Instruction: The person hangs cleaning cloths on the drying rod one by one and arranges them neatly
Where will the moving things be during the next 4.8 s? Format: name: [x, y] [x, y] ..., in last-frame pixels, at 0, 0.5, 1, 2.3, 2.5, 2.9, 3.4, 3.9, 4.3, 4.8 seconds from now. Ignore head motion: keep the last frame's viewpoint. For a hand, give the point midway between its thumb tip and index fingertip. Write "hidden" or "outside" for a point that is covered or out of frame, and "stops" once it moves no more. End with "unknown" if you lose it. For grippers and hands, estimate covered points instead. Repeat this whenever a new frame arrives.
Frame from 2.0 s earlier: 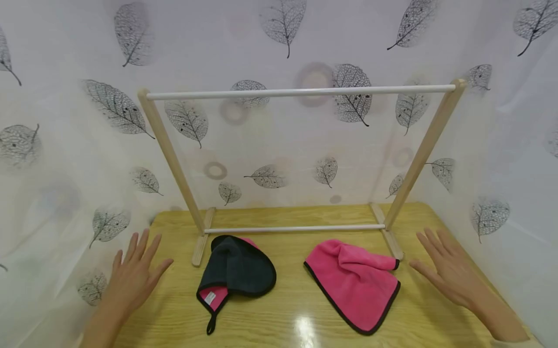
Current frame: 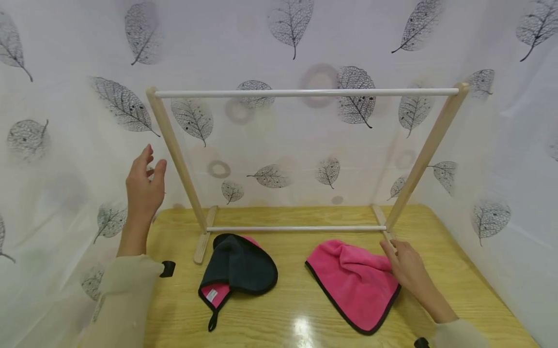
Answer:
pink cleaning cloth with black trim: [357, 282] [357, 282] [357, 282] [355, 283] [353, 284] [352, 284] [351, 284] [354, 278] [358, 274] [363, 265]
left hand: [155, 152] [157, 139] [164, 131] [169, 123] stops
right hand: [388, 243] [386, 251] [387, 255] [383, 251] [381, 251] [377, 254] [376, 243] [371, 231] [374, 218] [383, 198]

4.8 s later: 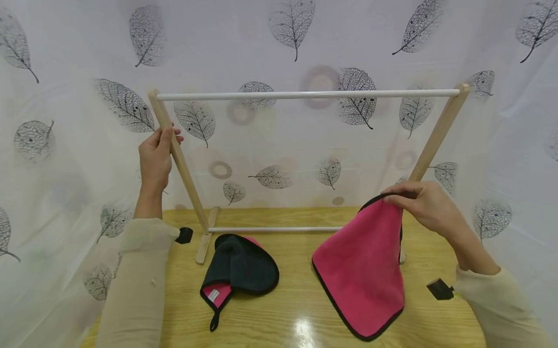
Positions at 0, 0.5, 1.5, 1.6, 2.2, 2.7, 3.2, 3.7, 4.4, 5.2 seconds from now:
pink cleaning cloth with black trim: [364, 265] [372, 244] [381, 192] [382, 187] [384, 164] [377, 142] [379, 132] [375, 134] [375, 139] [375, 140]
left hand: [173, 126] [173, 126] [173, 126] [172, 125] [174, 126] [173, 126] [172, 126] [171, 126] [170, 126] [195, 125]
right hand: [384, 199] [391, 179] [403, 118] [404, 111] [408, 70] [400, 48] [385, 54] [381, 70] [376, 77] [376, 79]

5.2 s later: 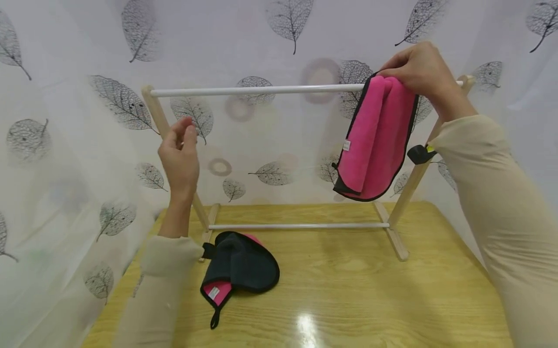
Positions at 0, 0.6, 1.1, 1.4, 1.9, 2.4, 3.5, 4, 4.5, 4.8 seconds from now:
pink cleaning cloth with black trim: [377, 135] [377, 136] [377, 136] [378, 136] [378, 136] [376, 135] [342, 138] [326, 133] [318, 120] [318, 118]
left hand: [192, 122] [289, 151] [318, 163] [330, 166] [339, 168] [335, 167] [272, 135] [250, 89] [243, 59] [244, 56]

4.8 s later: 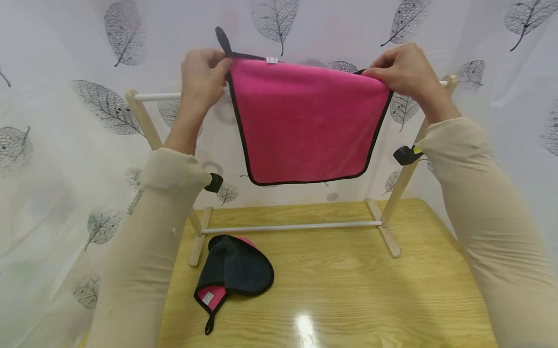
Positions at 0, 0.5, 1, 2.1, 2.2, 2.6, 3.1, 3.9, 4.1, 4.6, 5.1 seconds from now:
left hand: [231, 58] [231, 67] [234, 75] [238, 78] [239, 79] [241, 92] [239, 90] [233, 79] [233, 78] [238, 90] [233, 85]
right hand: [366, 72] [366, 73] [364, 74] [365, 74] [365, 74] [365, 72] [366, 73] [361, 81] [363, 79] [365, 83] [362, 84]

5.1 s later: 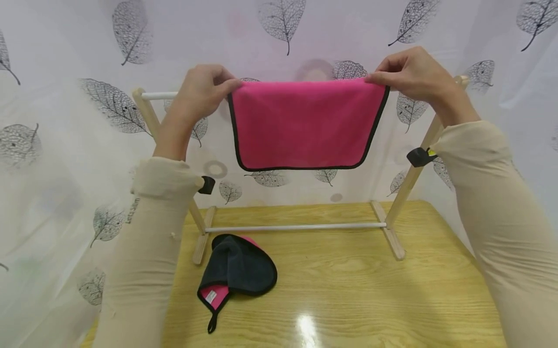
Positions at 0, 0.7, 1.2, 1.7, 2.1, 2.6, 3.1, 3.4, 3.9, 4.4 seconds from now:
pink cleaning cloth with black trim: [305, 121] [306, 122] [308, 120] [305, 120] [302, 117] [304, 114] [302, 117] [304, 117] [297, 115] [272, 117]
left hand: [239, 84] [239, 85] [239, 89] [237, 86] [240, 92] [238, 84] [235, 89] [237, 91] [227, 88] [201, 87]

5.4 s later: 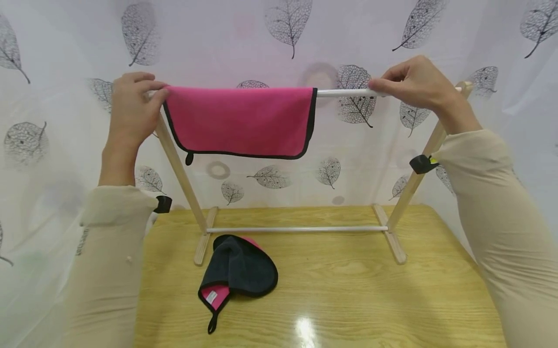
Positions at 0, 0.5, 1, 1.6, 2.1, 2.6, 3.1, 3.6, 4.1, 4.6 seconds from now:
pink cleaning cloth with black trim: [241, 121] [228, 120] stops
left hand: [166, 86] [150, 84] stops
right hand: [372, 91] [372, 92] [372, 92] [374, 88] [403, 50] [397, 70] [359, 129] [328, 178] [307, 209] [293, 234]

